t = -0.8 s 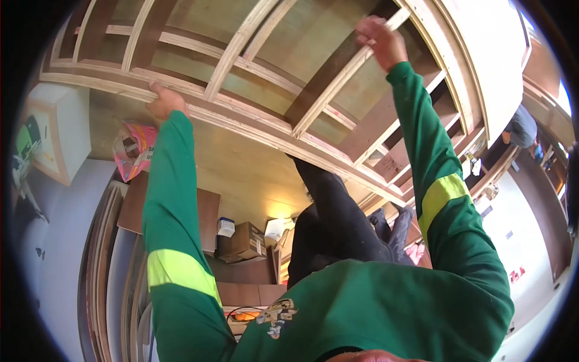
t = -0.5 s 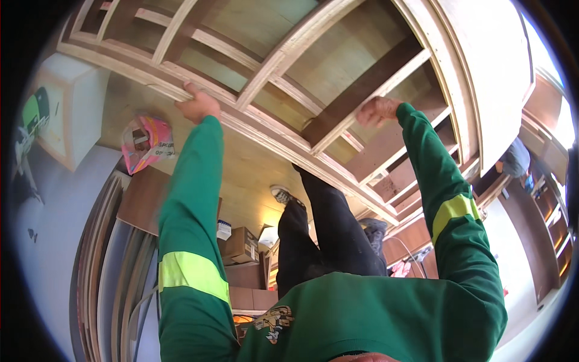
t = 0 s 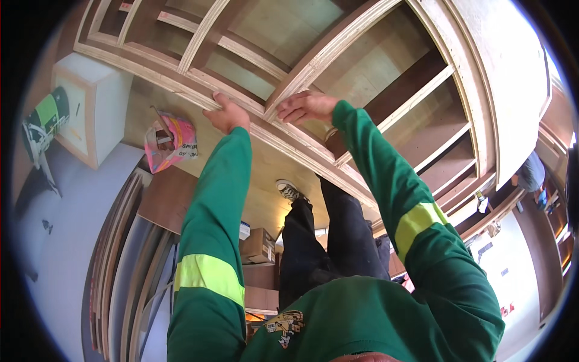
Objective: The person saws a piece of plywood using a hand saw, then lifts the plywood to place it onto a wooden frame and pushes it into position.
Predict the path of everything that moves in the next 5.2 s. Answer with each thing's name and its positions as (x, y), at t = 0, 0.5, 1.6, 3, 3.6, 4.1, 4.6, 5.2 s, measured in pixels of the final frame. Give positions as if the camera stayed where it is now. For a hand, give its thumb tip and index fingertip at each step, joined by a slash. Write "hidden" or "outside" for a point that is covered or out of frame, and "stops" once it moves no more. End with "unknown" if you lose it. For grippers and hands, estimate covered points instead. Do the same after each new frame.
large wooden frame with dividers: (312, 60) (314, 57) (337, 50) (353, 27) (355, 20) (343, 16) (312, 66) (360, 43)
left hand: (216, 91)/(209, 104) (215, 94)/(208, 106) (299, 115)/(308, 88) outside outside outside outside (235, 147)/(219, 130)
right hand: (298, 94)/(285, 99) (346, 65)/(333, 68) (399, 90)/(403, 103) (397, 98)/(404, 112) (398, 99)/(403, 113) (399, 96)/(405, 110) (398, 95)/(405, 108) (397, 89)/(406, 103)

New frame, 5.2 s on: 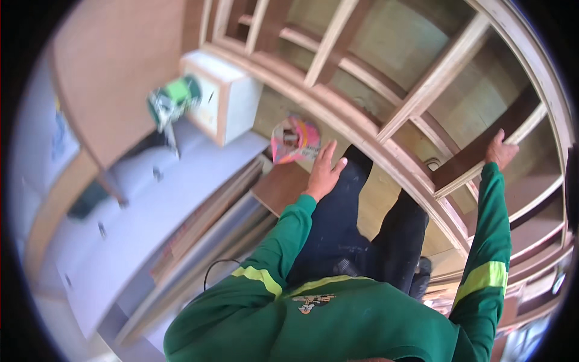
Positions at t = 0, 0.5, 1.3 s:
large wooden frame with dividers: (434, 81) (337, 136) (337, 136)
left hand: (344, 160)/(334, 143) (345, 232)/(351, 230) (313, 219)/(322, 213)
right hand: (500, 126)/(509, 143) (496, 184)/(497, 183) (353, 134)/(363, 127)

